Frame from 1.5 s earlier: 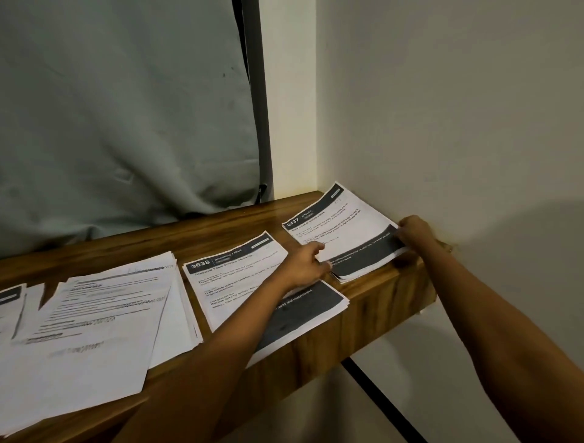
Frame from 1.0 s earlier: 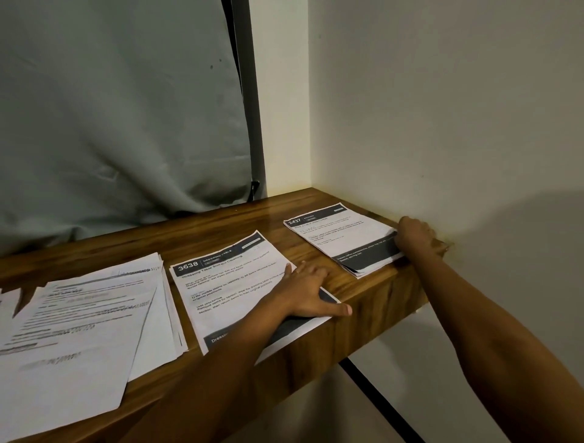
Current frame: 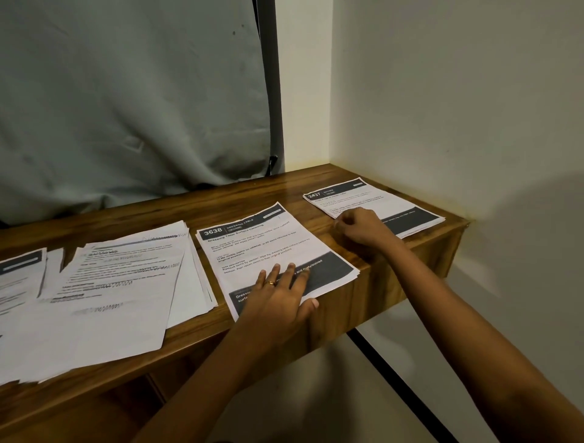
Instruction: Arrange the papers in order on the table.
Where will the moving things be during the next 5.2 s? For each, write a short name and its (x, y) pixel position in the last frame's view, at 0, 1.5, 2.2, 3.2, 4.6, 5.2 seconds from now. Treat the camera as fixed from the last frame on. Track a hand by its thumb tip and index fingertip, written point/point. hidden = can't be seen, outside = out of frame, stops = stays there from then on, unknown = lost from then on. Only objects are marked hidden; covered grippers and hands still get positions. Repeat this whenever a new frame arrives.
paper stack with dark header 3638: (272, 258) (271, 261) (271, 263) (270, 263) (290, 237) (284, 233)
left hand: (316, 297)/(308, 265) (327, 289)/(317, 261) (334, 285)/(319, 258) (335, 282)/(322, 260) (314, 271)/(290, 243) (309, 265)/(265, 245)
right hand: (336, 223)/(337, 222) (341, 268)/(337, 265) (360, 274)/(349, 271) (358, 276)/(350, 271) (360, 244)/(359, 239) (359, 240)/(357, 237)

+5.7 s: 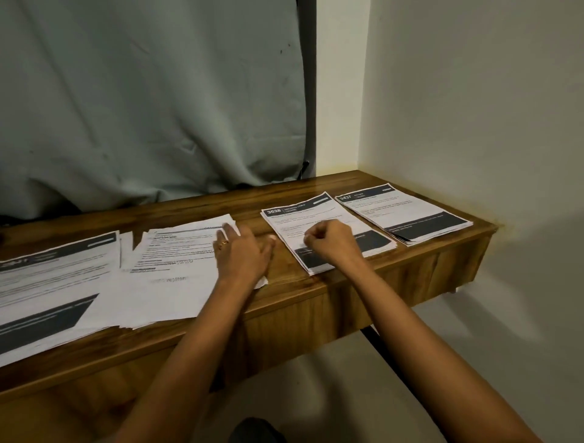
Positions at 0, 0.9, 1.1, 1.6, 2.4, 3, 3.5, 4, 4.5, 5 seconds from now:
white text paper stack with scribbles: (182, 267) (198, 261) (200, 262) (204, 226) (195, 190) (192, 181) (209, 225) (219, 259) (213, 258) (213, 258)
paper stack with dark header 2641: (53, 294) (53, 294) (53, 294) (53, 294) (53, 294) (53, 294) (53, 294) (53, 294) (40, 300) (62, 291)
left hand: (272, 233)/(240, 219) (180, 268)/(141, 265) (184, 270)/(151, 263) (169, 242)/(147, 240) (144, 169)/(141, 168) (146, 192)/(149, 193) (170, 222)/(162, 220) (196, 263)/(169, 249) (127, 252)/(115, 242) (60, 304)/(16, 302)
right hand: (306, 237)/(304, 237) (236, 266)/(248, 257) (243, 259)/(250, 258) (253, 233)/(246, 228) (248, 193)/(249, 178) (251, 192)/(248, 184) (259, 208)/(261, 207) (270, 237)/(271, 229) (192, 232)/(195, 217) (114, 269)/(118, 268)

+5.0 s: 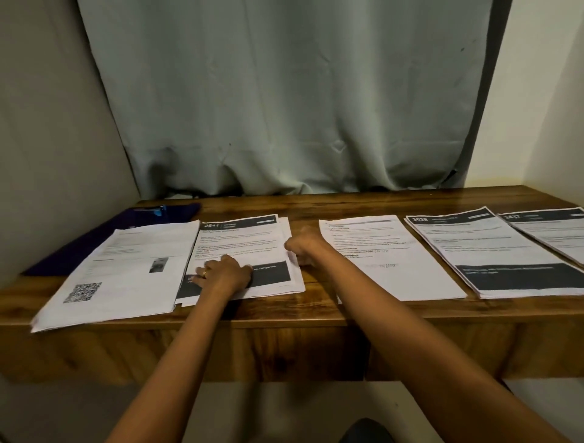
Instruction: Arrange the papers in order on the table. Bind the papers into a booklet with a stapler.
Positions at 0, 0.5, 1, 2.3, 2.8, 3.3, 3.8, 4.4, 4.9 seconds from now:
paper stack with dark header 2641: (242, 256) (241, 252) (272, 193) (261, 187) (268, 234) (275, 255) stops
paper stack with QR code and photo: (123, 272) (123, 272) (123, 272) (123, 272) (123, 272) (123, 272) (118, 272) (138, 266) (157, 271)
left hand: (248, 266)/(220, 257) (249, 262)/(225, 259) (232, 200)/(232, 202) (226, 188)/(217, 188) (230, 228)/(220, 226) (241, 252)/(230, 251) (170, 242)/(150, 239) (109, 273)/(75, 279) (119, 281)/(102, 287)
right hand: (288, 248)/(289, 246) (277, 257)/(282, 251) (314, 212)/(314, 206) (300, 204)/(298, 200) (300, 239)/(308, 227) (306, 263)/(315, 244) (231, 251)/(236, 247) (165, 265)/(173, 255) (198, 264)/(205, 253)

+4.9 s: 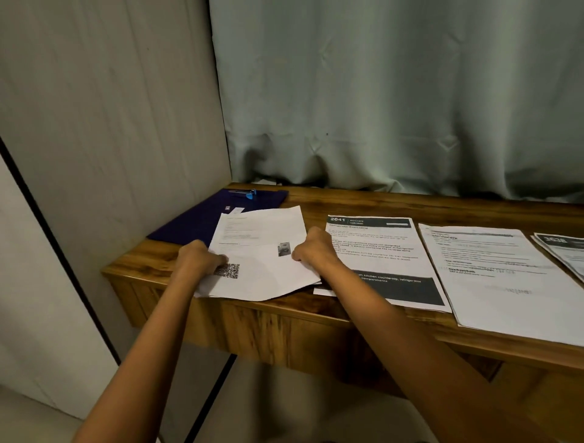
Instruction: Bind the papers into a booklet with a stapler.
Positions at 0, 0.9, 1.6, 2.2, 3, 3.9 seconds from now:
paper stack with QR code and photo: (259, 253) (273, 262) (278, 261) (267, 175) (276, 115) (263, 136)
left hand: (227, 257)/(211, 260) (240, 266)/(225, 252) (240, 206)/(232, 205) (242, 127)/(246, 127) (247, 106)/(244, 104) (237, 138)/(232, 136)
right hand: (297, 253)/(303, 242) (304, 227)/(314, 221) (312, 219)/(314, 212) (308, 159)/(309, 157) (316, 126)/(315, 124) (299, 151)/(300, 145)

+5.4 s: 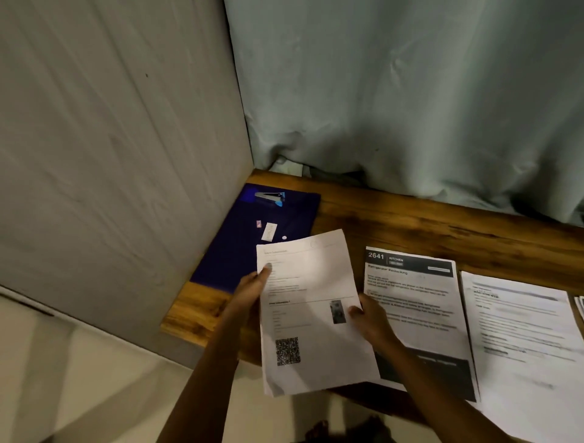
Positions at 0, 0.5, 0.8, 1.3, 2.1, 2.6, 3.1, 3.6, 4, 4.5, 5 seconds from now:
paper stack with QR code and photo: (313, 311) (312, 317) (310, 322) (311, 322) (309, 327) (311, 325) (309, 322) (304, 321) (302, 324) stops
left hand: (272, 265)/(271, 280) (266, 262)/(271, 261) (264, 265)/(270, 264) (269, 257)/(276, 247) (267, 255)/(273, 253) (268, 250)/(278, 248) (267, 249)/(276, 245) (268, 255)/(275, 256) (264, 255)/(273, 255) (258, 256)/(268, 259) (258, 256)/(267, 259)
right hand: (350, 305)/(350, 306) (347, 313)/(346, 308) (346, 286)/(348, 282) (345, 289)/(347, 285) (338, 261)/(337, 257) (297, 270)/(298, 250) (295, 256)/(295, 253) (307, 248)/(304, 249) (332, 254)/(331, 250) (330, 257)/(330, 258) (330, 262)/(330, 254)

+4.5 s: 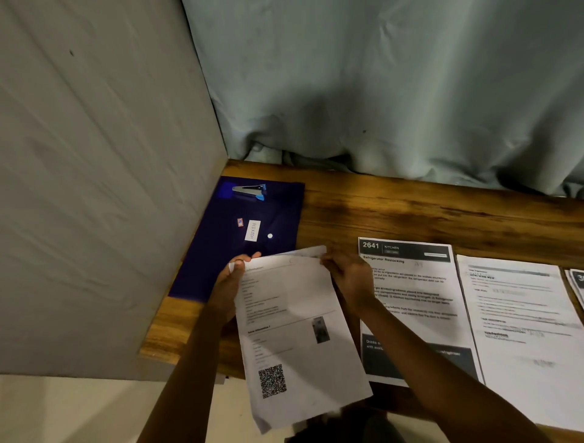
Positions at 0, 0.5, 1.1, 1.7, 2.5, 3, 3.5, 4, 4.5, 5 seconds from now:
left hand: (244, 262)/(256, 264) (244, 262)/(254, 264) (242, 260)/(252, 263) (241, 258)/(252, 260) (240, 260)/(252, 263) (242, 260)/(252, 264) (242, 259)/(251, 257) (239, 260)/(250, 260) (239, 263)/(250, 265) (263, 275)/(262, 257)
right hand: (324, 258)/(323, 256) (324, 261)/(322, 252) (322, 261)/(326, 254) (325, 275)/(320, 273) (321, 264)/(322, 260) (324, 269)/(323, 264) (323, 271)/(327, 265) (320, 279)/(318, 267) (320, 245)/(320, 243) (324, 242)/(322, 240)

